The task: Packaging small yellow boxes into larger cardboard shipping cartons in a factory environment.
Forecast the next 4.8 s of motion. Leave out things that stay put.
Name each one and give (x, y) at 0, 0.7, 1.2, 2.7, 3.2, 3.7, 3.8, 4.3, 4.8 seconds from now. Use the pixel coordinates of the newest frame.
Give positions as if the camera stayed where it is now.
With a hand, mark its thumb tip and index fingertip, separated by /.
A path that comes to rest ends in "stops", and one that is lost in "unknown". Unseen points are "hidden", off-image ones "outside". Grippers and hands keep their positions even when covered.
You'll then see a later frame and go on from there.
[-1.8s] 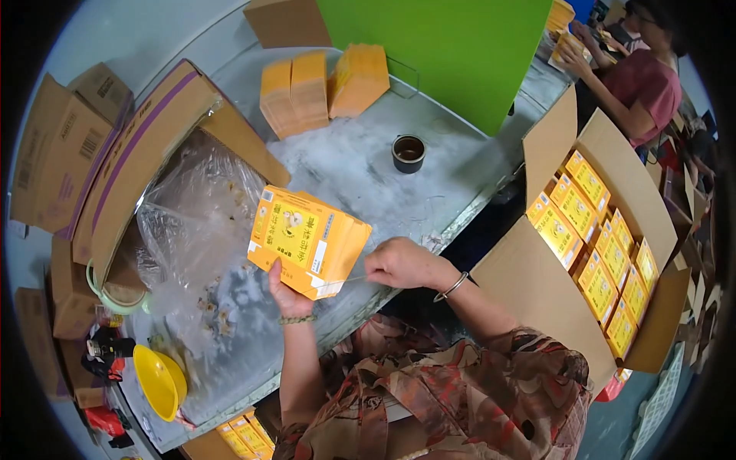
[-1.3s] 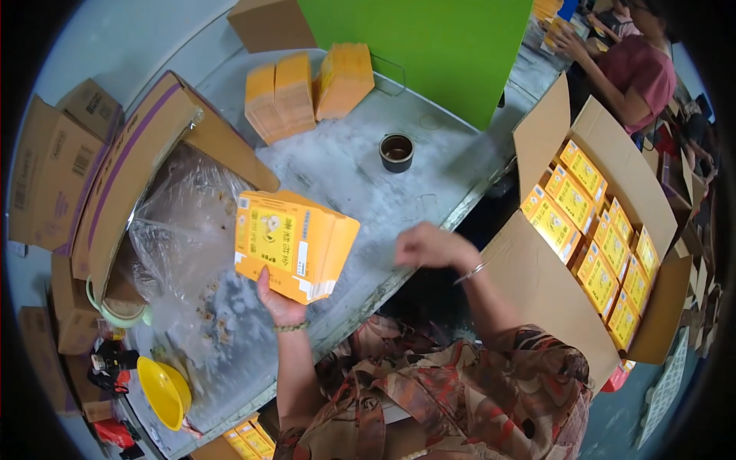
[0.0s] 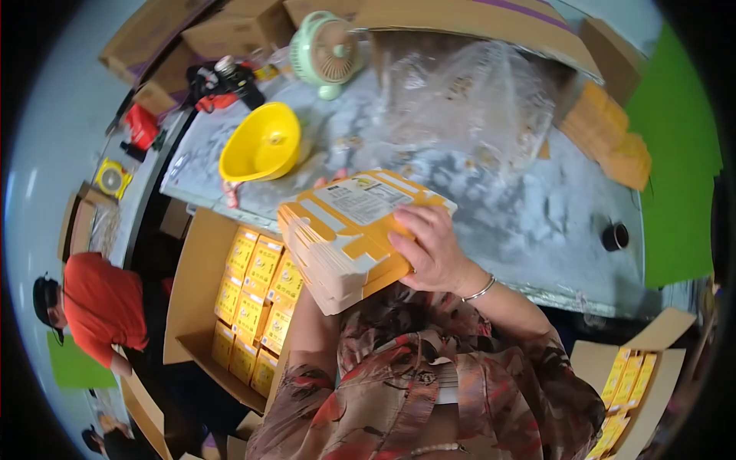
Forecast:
stack of flat yellow boxes: (359, 236) (352, 256) (308, 214) (298, 180) (310, 197) stops
small yellow box: hidden hidden hidden (337, 225) (416, 324) (414, 302) (410, 307) (406, 315) (395, 276)
left hand: (307, 213)/(326, 181) (302, 222)/(335, 217) (287, 237)/(290, 222) (312, 228)/(285, 201) (408, 323)/(401, 293) (385, 279)/(386, 262) (382, 279)/(387, 270) (392, 312)/(393, 297) (369, 282)/(368, 258)
right hand: (402, 263)/(390, 233) (385, 273)/(363, 293) (384, 206)/(385, 189) (350, 203)/(348, 195) (434, 307)/(424, 305) (437, 280)/(436, 252) (436, 284)/(430, 260) (425, 305)/(424, 291) (454, 123)/(456, 107)

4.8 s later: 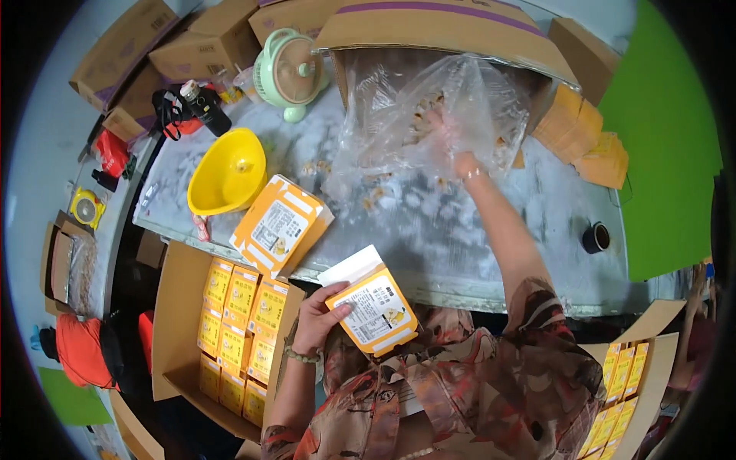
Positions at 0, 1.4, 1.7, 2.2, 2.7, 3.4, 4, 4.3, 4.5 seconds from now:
small yellow box: (370, 304) (350, 292) (358, 294) (367, 290) (429, 269) (486, 258) (392, 259) stops
handful of wrapped candies: hidden (450, 267) (449, 267) (487, 276) (518, 276) (522, 280) hidden hidden hidden
handful of wrapped candies: hidden hidden hidden hidden hidden hidden (500, 226) (469, 223) (470, 227)
left hand: (345, 313)/(341, 289) (317, 295)/(317, 284) (323, 297)/(323, 287) (331, 293)/(332, 282) (397, 273)/(394, 258) (466, 259)/(456, 249) (357, 280)/(367, 265) stops
right hand: (416, 137)/(417, 121) (465, 274)/(476, 253) (426, 282)/(438, 256) (471, 281)/(485, 258) (523, 299)/(548, 257) (511, 291)/(528, 258) (513, 230)/(525, 214) (475, 235)/(482, 221) (507, 241)/(510, 230)

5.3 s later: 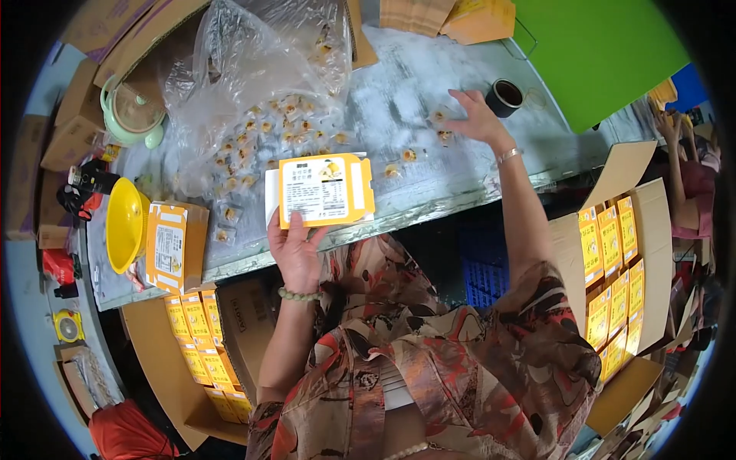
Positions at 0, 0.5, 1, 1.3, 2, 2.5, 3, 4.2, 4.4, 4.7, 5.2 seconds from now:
small yellow box: (321, 191) (354, 170) (296, 160) (271, 170) (288, 269) (316, 296) (295, 311) (259, 306) (211, 332) (240, 379) (224, 364)
handful of wrapped candies: (421, 145) (406, 167) hidden hidden hidden hidden hidden hidden hidden hidden hidden
left hand: (293, 216)/(287, 204) (331, 192)/(320, 182) (289, 206)/(279, 187) (287, 227)/(280, 199) (292, 305)/(223, 284) (277, 296)/(262, 273) (252, 309)/(257, 292) (248, 315)/(262, 286) (207, 364)/(203, 342) (236, 395)/(229, 391) (234, 371)/(230, 377)
right hand: (445, 121)/(449, 95) (402, 181)/(396, 146) (329, 172)/(328, 151) (300, 155)/(300, 142) (318, 256)/(300, 208) (338, 269)/(326, 251) (322, 289)/(300, 261) (242, 280)/(220, 213) (210, 316)/(183, 276) (247, 267)/(236, 247) (222, 217)/(221, 209)

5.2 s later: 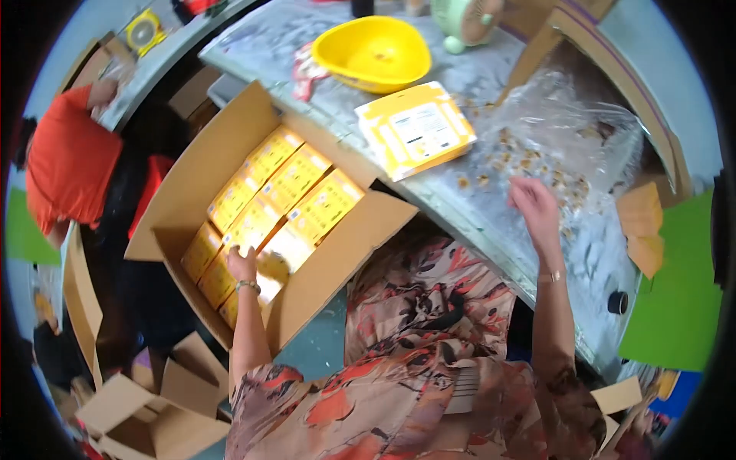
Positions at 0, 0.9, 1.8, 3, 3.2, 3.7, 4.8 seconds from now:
small yellow box: hidden (431, 128) (499, 278) (457, 280) (451, 252) (472, 224) (520, 217)
handful of wrapped candies: hidden hidden hidden (545, 216) (524, 232) (536, 259) (547, 248)
left hand: (254, 247)/(241, 245) (416, 167)/(408, 138) (490, 286)/(487, 257) (445, 266)/(444, 251) (428, 235)/(429, 227) (444, 206)/(448, 206) (491, 219)/(496, 218)
right hand: (511, 189)/(507, 179) (462, 117)/(471, 100) (532, 273)/(539, 258) (537, 225)/(551, 212) (519, 236)/(531, 221) (564, 241)/(567, 229) (552, 259)/(560, 240)

